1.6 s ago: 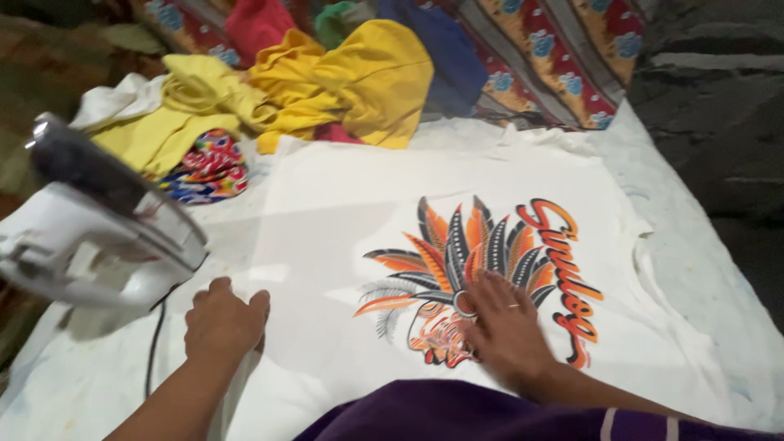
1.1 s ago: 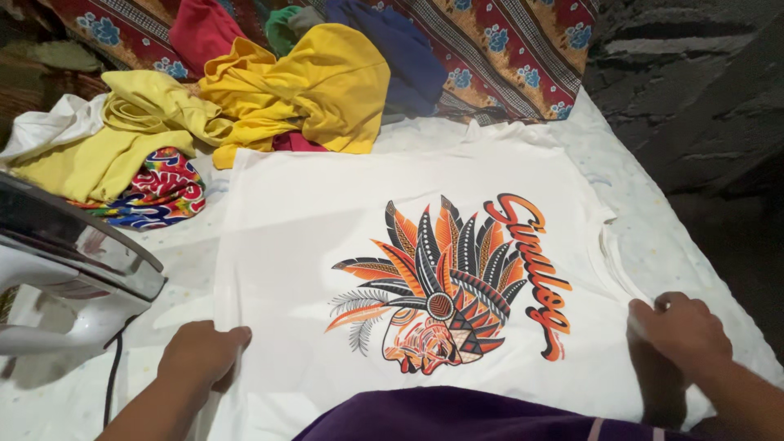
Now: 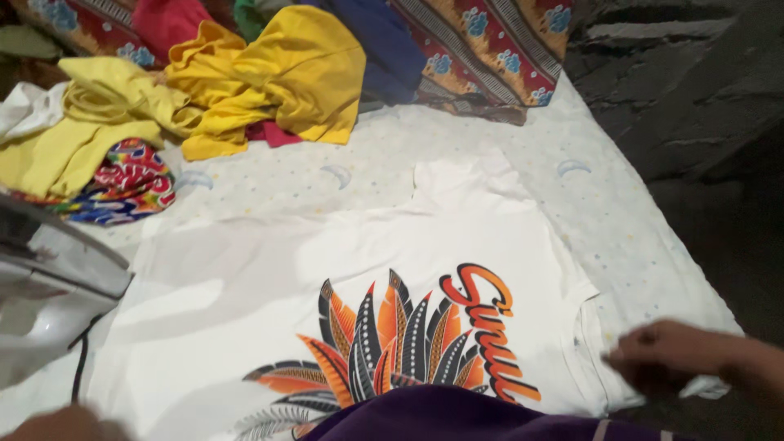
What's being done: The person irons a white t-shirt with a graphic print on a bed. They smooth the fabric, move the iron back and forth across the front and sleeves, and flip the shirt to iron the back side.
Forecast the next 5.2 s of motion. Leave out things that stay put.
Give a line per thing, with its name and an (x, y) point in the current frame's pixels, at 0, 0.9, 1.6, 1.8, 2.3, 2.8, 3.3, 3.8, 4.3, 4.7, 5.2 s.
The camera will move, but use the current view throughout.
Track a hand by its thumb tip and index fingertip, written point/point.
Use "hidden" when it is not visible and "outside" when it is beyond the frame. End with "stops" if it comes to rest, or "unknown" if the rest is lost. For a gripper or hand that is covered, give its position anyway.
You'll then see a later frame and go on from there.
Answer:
white t-shirt with graphic print: (365, 343) (418, 285) (414, 280) (421, 314) stops
white electric clothes iron: (49, 282) (49, 282) (49, 282) (49, 282) (49, 282) (106, 235) (459, 221) (496, 166) (518, 180) (485, 206) (452, 158)
left hand: (131, 426)/(91, 438) (415, 152)/(412, 146) (422, 189)/(406, 159) (345, 236)/(342, 223) (117, 325)/(103, 328) (146, 219)/(100, 208) (481, 213)/(455, 196) (515, 153)/(494, 133) (535, 172)/(514, 145) (502, 200)/(474, 176) (464, 147)/(437, 139)
right hand: (612, 350)/(631, 374) (497, 155)/(508, 149) (485, 176)/(502, 150) (515, 182)/(535, 162) (526, 230)/(542, 218) (529, 206)/(538, 220) (527, 207)/(535, 211) (534, 223)/(539, 235) (528, 228)/(536, 235) (530, 229)/(541, 236) (538, 227)/(541, 237)

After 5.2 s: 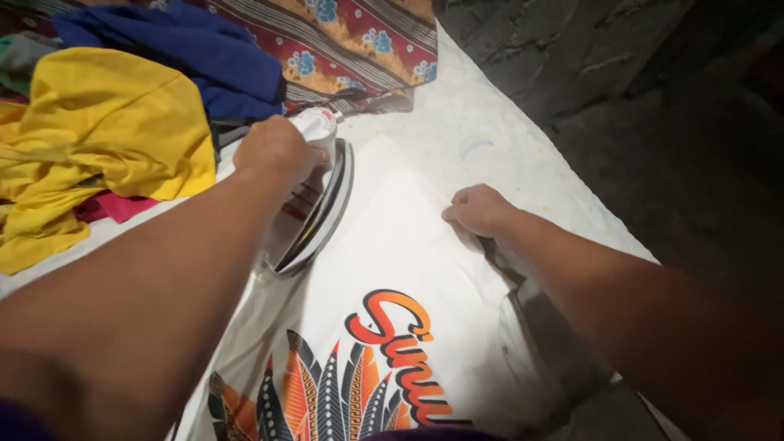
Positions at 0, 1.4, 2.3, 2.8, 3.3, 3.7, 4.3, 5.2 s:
white electric clothes iron: (309, 190) (331, 255) (319, 245) (286, 200) (25, 417) outside outside outside
left hand: (326, 167)/(298, 165) (352, 237)/(315, 220) (344, 224)/(309, 207) (297, 171)/(274, 160) (112, 320)/(48, 335) outside outside outside
right hand: (446, 216)/(453, 224) (444, 201)/(450, 209) (452, 192)/(454, 182) (379, 218)/(390, 178) (391, 179)/(409, 157) (384, 154)/(394, 162) (389, 139)/(402, 146) (408, 181)/(428, 175)

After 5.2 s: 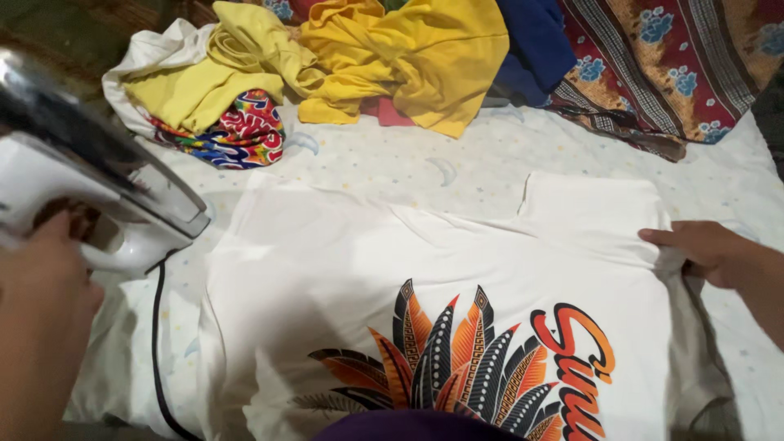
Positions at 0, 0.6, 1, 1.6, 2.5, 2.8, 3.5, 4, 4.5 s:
white t-shirt with graphic print: (447, 333) (447, 333) (447, 333) (453, 325) (564, 129) (718, 20) (517, 244) (513, 254) (524, 252)
white electric clothes iron: (98, 178) (104, 139) (209, 176) stops
left hand: (73, 206)/(62, 213) (96, 175)/(79, 158) (125, 202)/(68, 188) (296, 205)/(271, 212) (271, 156)/(273, 154) (265, 169)/(269, 161) (258, 273)/(286, 266) (286, 292)/(268, 258) (346, 201)/(332, 183)
right hand: (642, 233)/(662, 239) (646, 239)/(676, 257) (663, 254)/(690, 270) (696, 258)/(702, 271) outside outside outside/(783, 399) outside outside

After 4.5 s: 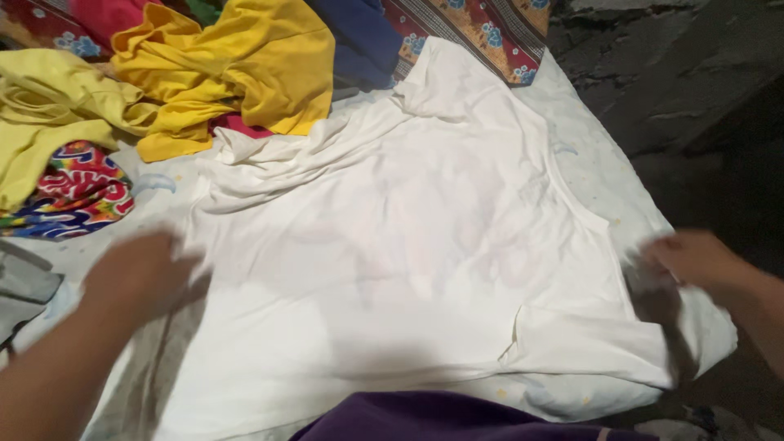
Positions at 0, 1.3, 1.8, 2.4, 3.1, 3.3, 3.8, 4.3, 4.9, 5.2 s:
white electric clothes iron: (22, 288) (22, 288) (22, 288) (22, 288) (182, 345) (205, 349) (209, 362) (218, 410) (397, 346) (329, 350)
left hand: (197, 258)/(176, 243) (288, 264)/(262, 214) (175, 389)/(144, 348) outside (192, 327)/(167, 321) (225, 322)/(181, 319) (213, 342)/(192, 324) (205, 413)/(240, 371) (399, 346)/(389, 329) (326, 336)/(319, 320)
right hand: (645, 252)/(645, 254) (471, 216)/(476, 193) (571, 380)/(564, 351) (421, 405)/(404, 383) (597, 277)/(615, 273) (590, 276)/(627, 271) (596, 269)/(615, 278) (615, 262)/(621, 276) (520, 269)/(530, 245) (504, 299)/(523, 260)

